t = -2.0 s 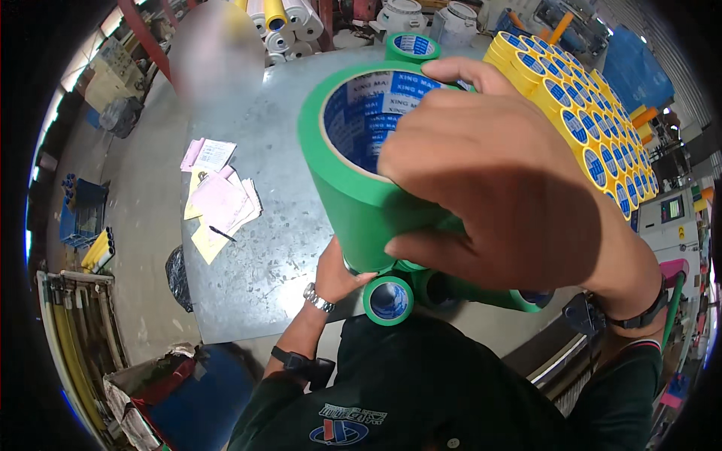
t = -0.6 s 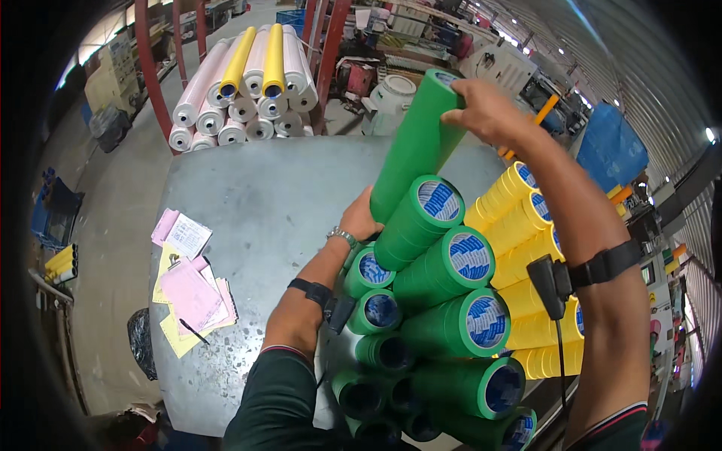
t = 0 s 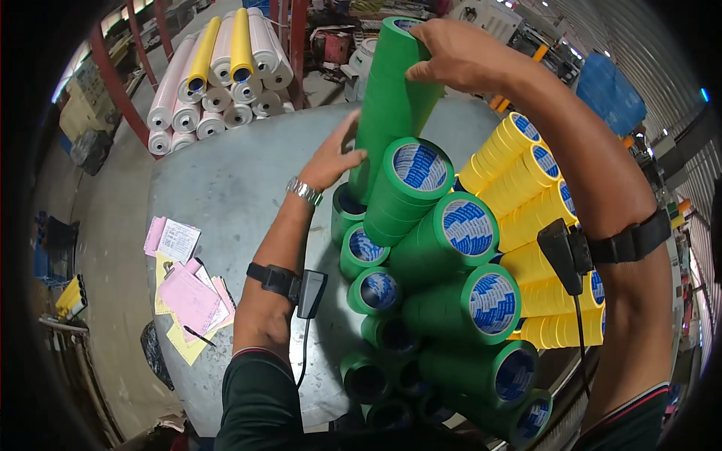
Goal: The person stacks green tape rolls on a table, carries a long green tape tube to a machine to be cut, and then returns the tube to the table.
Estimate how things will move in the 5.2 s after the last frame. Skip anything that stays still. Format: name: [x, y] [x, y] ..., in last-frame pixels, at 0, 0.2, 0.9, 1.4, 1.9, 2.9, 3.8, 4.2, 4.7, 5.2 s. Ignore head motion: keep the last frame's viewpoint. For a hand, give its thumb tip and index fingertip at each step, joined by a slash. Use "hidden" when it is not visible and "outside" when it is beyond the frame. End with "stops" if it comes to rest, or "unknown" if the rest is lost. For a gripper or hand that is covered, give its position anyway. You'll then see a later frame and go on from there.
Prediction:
tall stack of green tape rolls: [378, 141] [375, 182] stops
short stack of green tape rolls: [404, 65] [404, 78] [299, 109] [365, 393] outside outside outside [430, 430] [437, 427] [437, 427]
left hand: [369, 159]/[359, 112] [406, 133]/[381, 71] [343, 179]/[299, 118] [387, 405]/[382, 375] [398, 425]/[394, 395] [357, 398]/[356, 383] [333, 352]/[332, 336] [319, 351]/[311, 338] [324, 382]/[320, 381] [390, 433]/[386, 422]
right hand: [412, 74]/[417, 56] [417, 70]/[421, 55] [343, 202]/[370, 180] outside outside [466, 404]/[479, 380] [455, 399]/[470, 383] [452, 428]/[464, 416] outside outside

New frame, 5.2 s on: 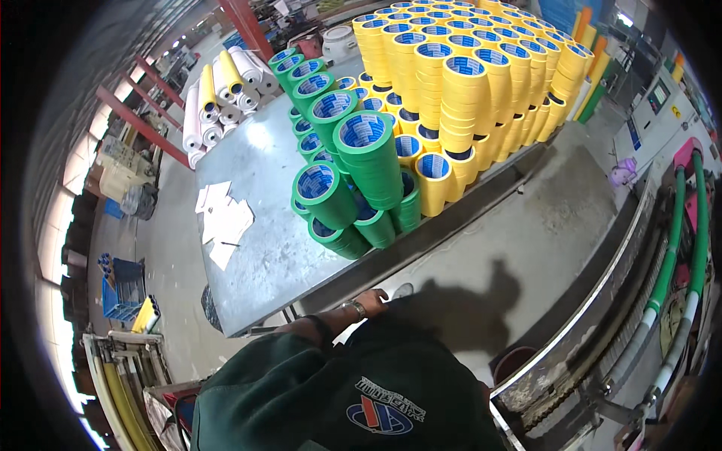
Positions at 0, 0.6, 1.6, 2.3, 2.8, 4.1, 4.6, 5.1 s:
left hand: [384, 309]/[383, 300] [415, 294]/[417, 288] [498, 245]/[491, 236] [534, 183]/[532, 182] [562, 171]/[561, 172] [598, 134]/[597, 135] [610, 125]/[608, 129] [614, 126]/[613, 129]
right hand: [467, 386]/[472, 378] [504, 355]/[507, 355] [565, 304]/[565, 303] [587, 282]/[584, 286] [604, 261]/[600, 261] [631, 193]/[628, 196] [633, 176]/[632, 181] [615, 156]/[614, 158]

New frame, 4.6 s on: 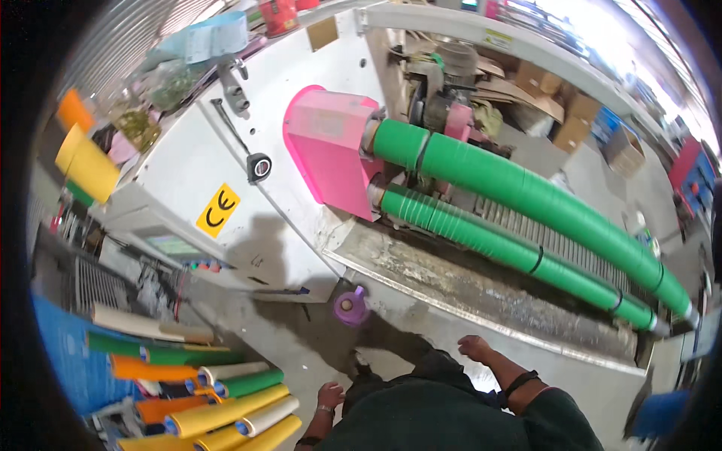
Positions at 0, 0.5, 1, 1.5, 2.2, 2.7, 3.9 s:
left hand: [339, 388]/[338, 381] [319, 365]/[321, 362] [325, 376]/[326, 369] [333, 351]/[335, 348] [332, 363]/[332, 359] stops
right hand: [459, 351]/[458, 345] [451, 403]/[448, 400] [447, 418]/[447, 412] [422, 431]/[427, 427] [429, 424]/[433, 420] [428, 428]/[432, 425] [424, 429]/[427, 425]

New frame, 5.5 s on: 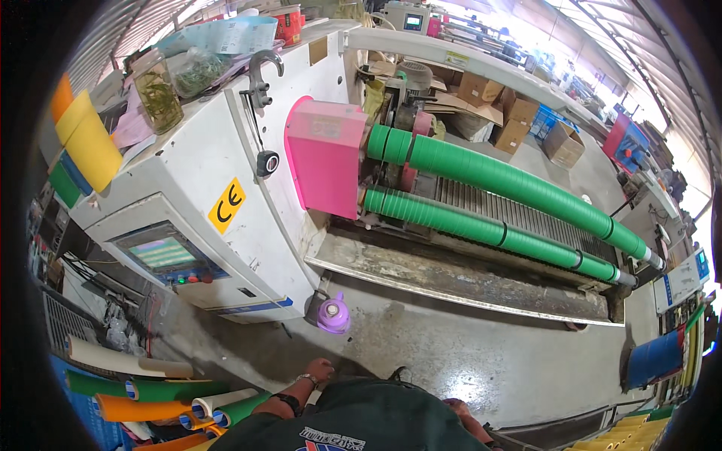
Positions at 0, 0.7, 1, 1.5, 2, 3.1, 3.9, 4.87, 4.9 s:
long thick green tape tube: [534, 189] [534, 189] [534, 189] [534, 189] [541, 216] [532, 237] [606, 258] [631, 276] [634, 276]
left hand: [334, 371]/[331, 368] [329, 385]/[328, 378] [329, 365]/[331, 362] [446, 276]/[441, 273] [528, 197]/[523, 196] [512, 192]/[497, 192] [581, 223]/[571, 219] [617, 254]/[605, 249] [621, 256]/[609, 252]
right hand: [439, 406]/[442, 403] [441, 421]/[444, 416] [439, 416]/[441, 413] [481, 417]/[479, 415] [527, 393]/[524, 394] [638, 286]/[634, 286] [658, 268]/[652, 263] [666, 275]/[661, 270] [667, 276]/[662, 271]

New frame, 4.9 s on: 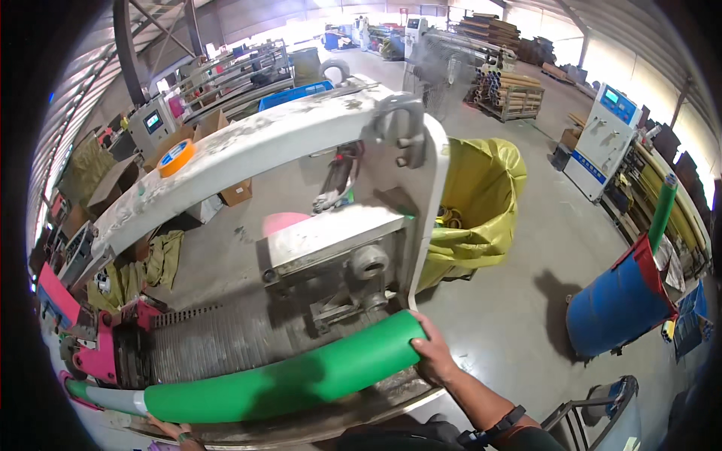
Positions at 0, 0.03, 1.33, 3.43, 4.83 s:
long thick green tape tube: [288, 383] [297, 380] [671, 388] hidden hidden
left hand: [145, 413]/[150, 402] [150, 414]/[154, 403] [614, 282]/[617, 291] unknown
right hand: [406, 344]/[401, 317] [424, 334]/[416, 310] unknown

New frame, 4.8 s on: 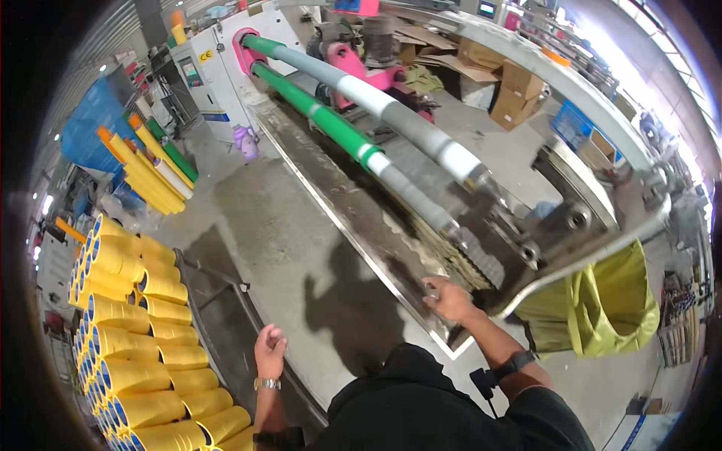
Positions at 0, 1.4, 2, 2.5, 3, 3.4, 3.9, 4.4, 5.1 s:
long slimmer green tape tube: [319, 115] [294, 97] [323, 124] [430, 183] [439, 204] [522, 281] [551, 331] [461, 393] outside
left hand: [283, 342]/[273, 326] [281, 100]/[284, 108] [303, 121]/[311, 125] [336, 145]/[344, 152] [326, 153]/[334, 161] [408, 210]/[420, 218] [438, 283]/[461, 281] [334, 425]/[346, 397] outside
right hand: [425, 301]/[425, 281] [364, 166]/[383, 155] [400, 191]/[421, 181] [470, 262]/[488, 260] [477, 262]/[478, 269] [554, 351]/[546, 348] [622, 391]/[616, 382] [596, 264]/[580, 251] outside

